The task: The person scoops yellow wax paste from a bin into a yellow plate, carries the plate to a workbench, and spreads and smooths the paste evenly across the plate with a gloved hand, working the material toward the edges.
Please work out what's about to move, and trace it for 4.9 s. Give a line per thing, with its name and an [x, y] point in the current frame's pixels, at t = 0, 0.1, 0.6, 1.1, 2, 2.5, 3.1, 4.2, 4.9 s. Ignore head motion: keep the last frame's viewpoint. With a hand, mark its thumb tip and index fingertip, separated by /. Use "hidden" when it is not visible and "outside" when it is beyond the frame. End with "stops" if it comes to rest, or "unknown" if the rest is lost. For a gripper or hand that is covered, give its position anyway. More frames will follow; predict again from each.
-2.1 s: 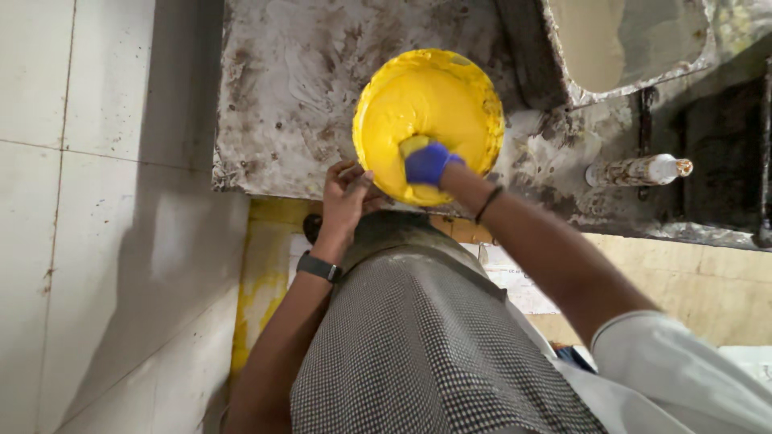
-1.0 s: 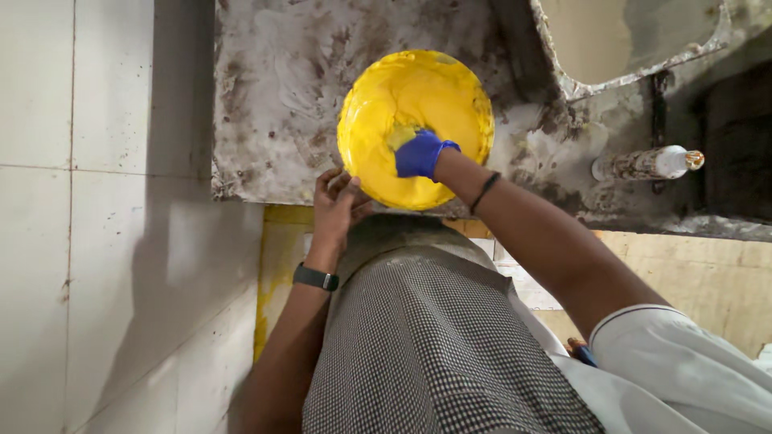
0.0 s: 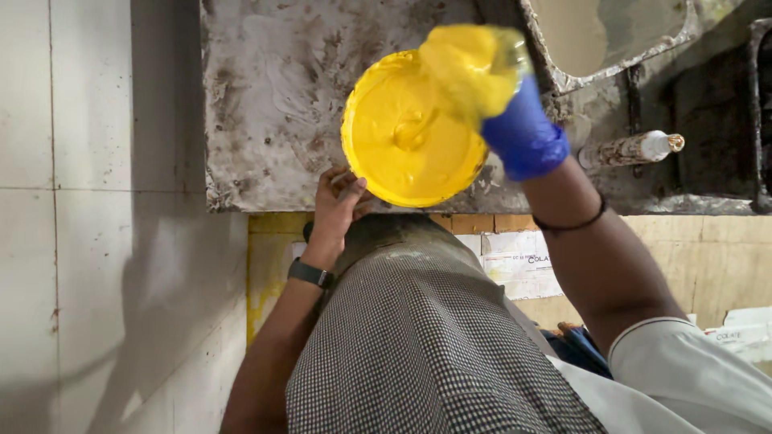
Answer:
right hand: [447, 89]/[441, 69] [437, 95]/[439, 65] [410, 162]/[405, 131] [403, 121]/[385, 104] [430, 83]/[405, 81] [407, 134]/[391, 134] [388, 163]/[387, 151] [428, 142]/[424, 135] [402, 114]/[399, 89]

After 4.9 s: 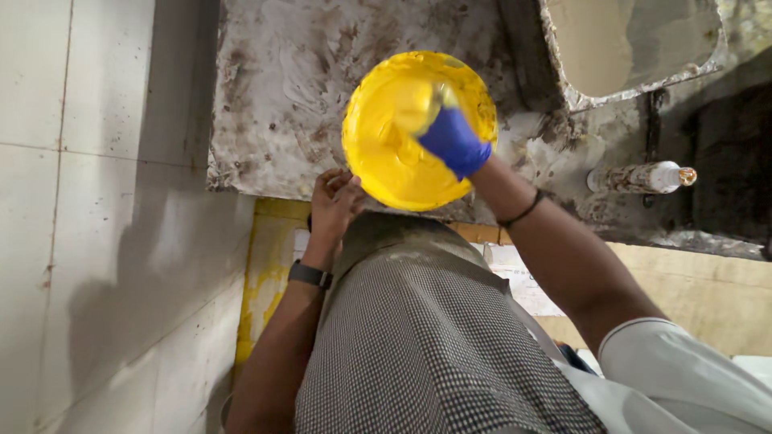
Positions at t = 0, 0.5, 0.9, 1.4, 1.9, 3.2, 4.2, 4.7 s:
left hand: [355, 181]/[343, 171] [367, 176]/[354, 162] [367, 179]/[354, 167] [358, 179]/[344, 169] [361, 180]/[347, 169] [360, 177]/[349, 167] [370, 179]/[358, 170] [372, 175]/[358, 163]
right hand: [405, 115]/[406, 89] [417, 147]/[404, 127] [435, 143]/[434, 129] [416, 140]/[397, 133] [425, 180]/[419, 168] [420, 124]/[405, 112] [420, 130]/[409, 109] [404, 174]/[408, 160]

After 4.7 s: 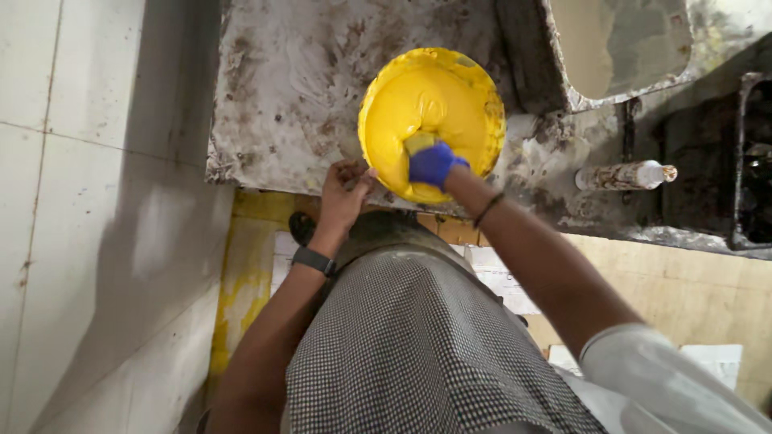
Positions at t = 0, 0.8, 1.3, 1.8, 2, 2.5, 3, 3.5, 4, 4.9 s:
left hand: [370, 170]/[355, 158] [361, 177]/[344, 163] [364, 178]/[350, 166] [365, 179]/[350, 168] [362, 178]/[349, 169] [356, 178]/[344, 171] [360, 179]/[344, 166] [371, 168]/[357, 154] [367, 173]/[354, 161] [358, 177]/[343, 165]
right hand: [401, 170]/[403, 157] [418, 170]/[408, 160] [424, 166]/[423, 150] [512, 113]/[503, 95] [528, 105]/[529, 81] [473, 101]/[479, 86] [408, 150]/[401, 123] [406, 164]/[408, 165] [439, 131]/[433, 126] [408, 165]/[406, 162]

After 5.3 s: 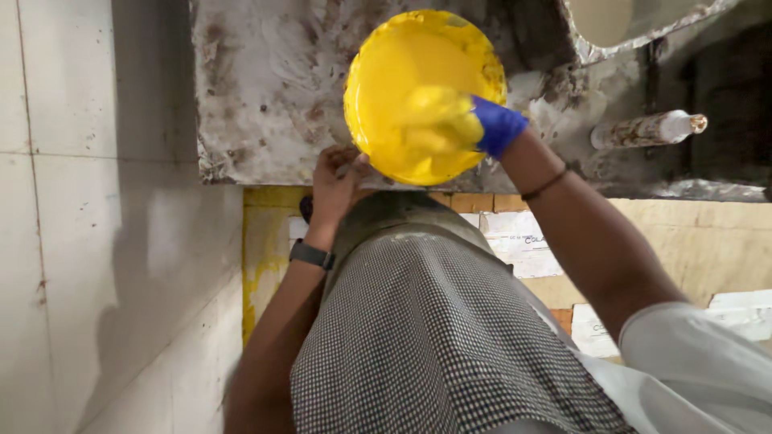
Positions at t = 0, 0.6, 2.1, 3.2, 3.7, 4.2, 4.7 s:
right hand: [429, 117]/[408, 112] [382, 148]/[383, 127] [382, 163]/[374, 159] [431, 115]/[416, 104] [439, 71]/[413, 72] [426, 67]/[413, 38] [402, 132]/[394, 131]

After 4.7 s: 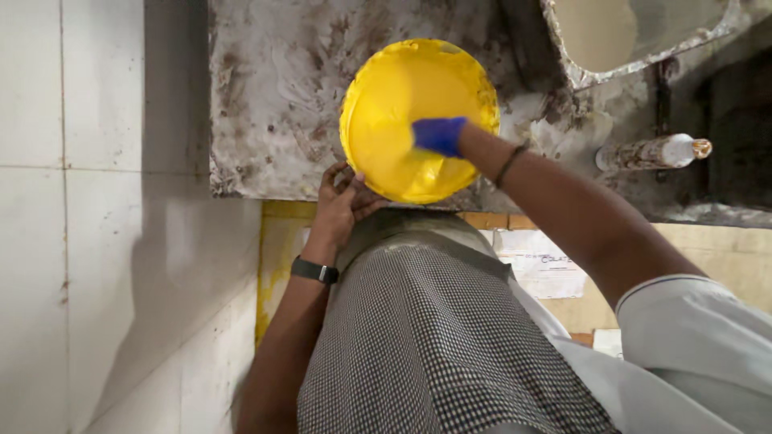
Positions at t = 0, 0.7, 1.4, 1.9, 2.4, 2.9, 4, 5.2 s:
left hand: [361, 174]/[347, 163] [375, 175]/[363, 159] [359, 177]/[345, 166] [359, 176]/[346, 165] [375, 172]/[363, 162] [374, 175]/[362, 163] [361, 177]/[349, 167] [362, 172]/[348, 164]
right hand: [404, 150]/[398, 149] [391, 170]/[387, 154] [419, 143]/[403, 123] [405, 150]/[389, 142] [378, 162]/[386, 135] [413, 128]/[397, 114] [402, 177]/[400, 171] [414, 128]/[396, 119]

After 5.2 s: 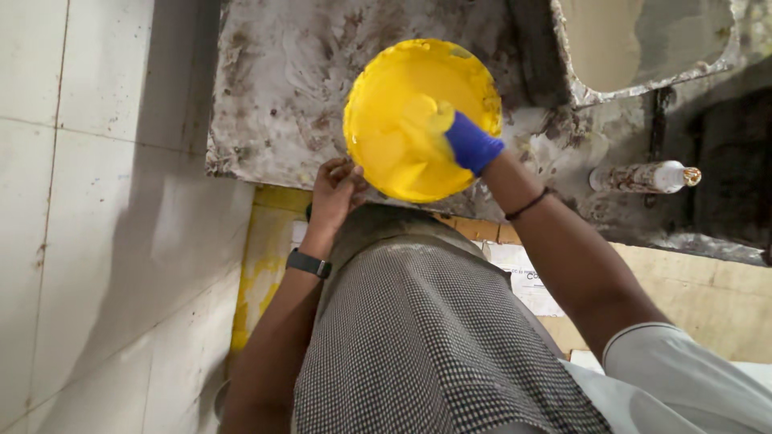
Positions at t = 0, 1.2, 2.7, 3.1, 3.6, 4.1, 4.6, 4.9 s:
round bowl of yellow paste: [422, 119] [434, 120] [436, 122] [426, 122] [419, 122] [436, 121] [440, 120] [431, 120]
left hand: [358, 166]/[346, 157] [369, 171]/[357, 159] [375, 172]/[362, 159] [362, 170]/[350, 162] [355, 168]/[345, 162] [374, 168]/[362, 155] [379, 170]/[368, 160] [367, 169]/[355, 160]
right hand: [415, 128]/[398, 117] [409, 120]/[401, 95] [429, 101]/[408, 96] [393, 169]/[391, 150] [402, 129]/[392, 113] [381, 130]/[390, 113] [398, 163]/[401, 154] [417, 136]/[402, 129]

